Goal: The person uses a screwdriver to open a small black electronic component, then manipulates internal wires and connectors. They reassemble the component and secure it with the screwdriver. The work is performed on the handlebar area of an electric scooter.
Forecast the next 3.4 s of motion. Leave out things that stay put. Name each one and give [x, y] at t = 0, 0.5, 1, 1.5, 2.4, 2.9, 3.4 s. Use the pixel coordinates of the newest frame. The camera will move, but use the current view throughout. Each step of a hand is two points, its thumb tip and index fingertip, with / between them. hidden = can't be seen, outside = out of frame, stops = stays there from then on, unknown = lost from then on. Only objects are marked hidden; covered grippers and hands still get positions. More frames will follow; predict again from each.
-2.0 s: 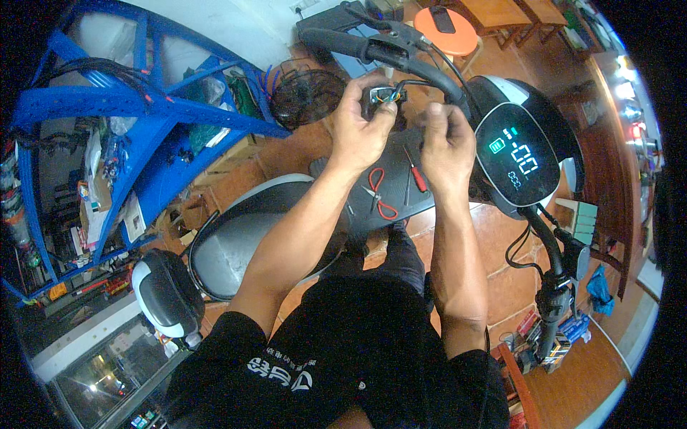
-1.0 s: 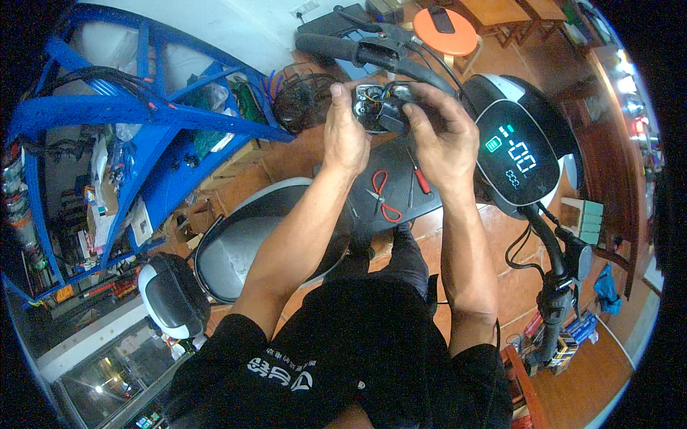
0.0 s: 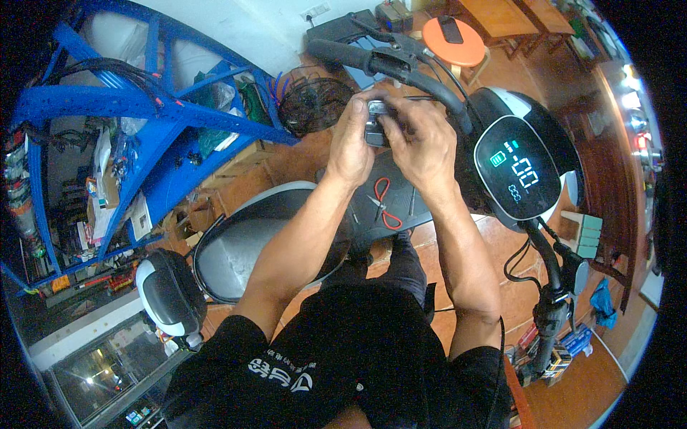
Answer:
black handlebar switch housing: [377, 120] [378, 117] [380, 116] [380, 120] [383, 119] [394, 116] [404, 113]
left hand: [347, 99]/[384, 93] [386, 117]/[387, 95] [385, 112]/[382, 92] [386, 121]/[384, 99] [385, 119]/[389, 107] [389, 114]/[388, 109] [393, 115]/[397, 106]
right hand: [386, 122]/[392, 108] [390, 124]/[397, 115] [395, 132]/[398, 124] [385, 135]/[386, 132] [412, 132]/[413, 132] [424, 211]/[425, 214] [406, 196]/[411, 197]

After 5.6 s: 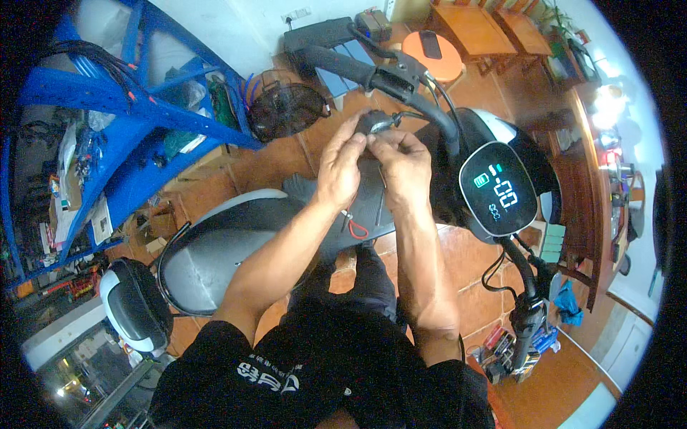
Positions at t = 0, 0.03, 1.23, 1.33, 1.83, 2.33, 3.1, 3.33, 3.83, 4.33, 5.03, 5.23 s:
black handlebar switch housing: [376, 122] [374, 122] [377, 131] [383, 132] [385, 133] [381, 133] [382, 131] [381, 133] [384, 136] [385, 137] [377, 131] [374, 131]
red-handled screwdriver: hidden hidden [402, 217] [417, 246] [425, 216] [421, 217] [426, 209] [430, 203] [433, 191] [434, 193] [433, 200] [432, 199]
left hand: [360, 137]/[367, 112] [360, 137]/[367, 113] [349, 126]/[381, 118] [357, 125]/[388, 119] [362, 120]/[395, 121] [359, 121]/[389, 125] [357, 119]/[381, 123] [358, 119]/[378, 122] [361, 123]/[381, 125] [362, 125]/[380, 123] [354, 120]/[370, 109] [351, 120]/[368, 109]
right hand: [372, 137]/[376, 139] [372, 138]/[377, 141] [411, 234]/[419, 223] [435, 265]/[449, 250] [441, 279]/[476, 267] [437, 268]/[462, 260] [446, 261]/[476, 249] [457, 253]/[488, 233] [451, 234]/[487, 212] [456, 243]/[489, 216] [456, 248]/[489, 229] [466, 250]/[492, 228]

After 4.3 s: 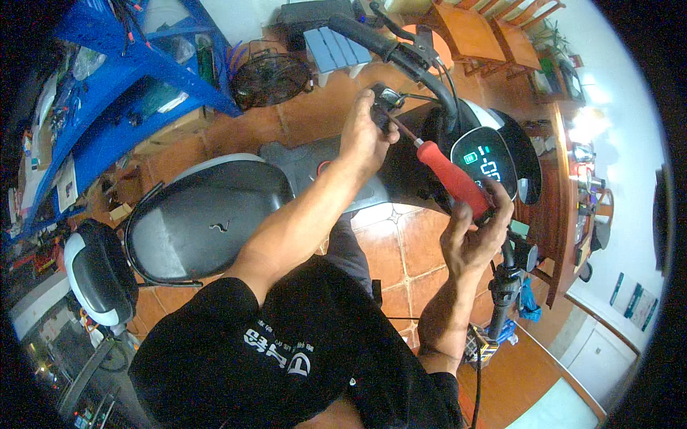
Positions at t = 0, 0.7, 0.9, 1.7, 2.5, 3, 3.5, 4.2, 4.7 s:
black handlebar switch housing: [385, 107] [381, 100] [378, 100] [376, 101] [379, 100] [380, 98] [377, 99] [379, 95] [383, 100]
red-handled screwdriver: [435, 159] [449, 170] [451, 170] [450, 167] [446, 167] stops
left hand: [366, 93]/[382, 95] [363, 86]/[377, 80] [360, 85]/[375, 79] [359, 86]/[376, 83] [361, 88]/[376, 78] [362, 83]/[377, 74] [360, 85]/[376, 76] [362, 82]/[373, 73] [367, 87]/[379, 74]
right hand: [455, 203]/[486, 181] [454, 209]/[485, 193] [464, 209]/[487, 192] [460, 205]/[488, 188] [460, 206]/[481, 192] [454, 209]/[478, 196] [454, 208]/[472, 198] [441, 207]/[465, 193] [444, 207]/[467, 198]

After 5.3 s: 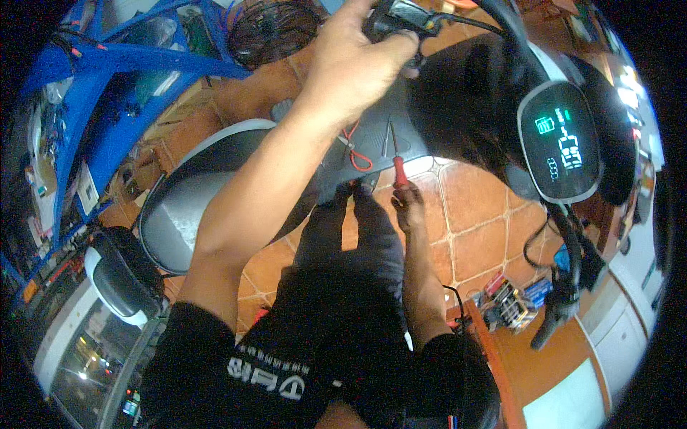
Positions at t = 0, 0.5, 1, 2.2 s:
black handlebar switch housing: [403, 24] [425, 31] hidden [397, 29]
red-handled screwdriver: [398, 163] [412, 124] [406, 125] [406, 125]
left hand: [413, 31]/[407, 14] [448, 40]/[447, 36] unknown
right hand: [407, 185]/[406, 180] [413, 137]/[422, 133] [314, 161]/[316, 155] [454, 141]/[461, 121]

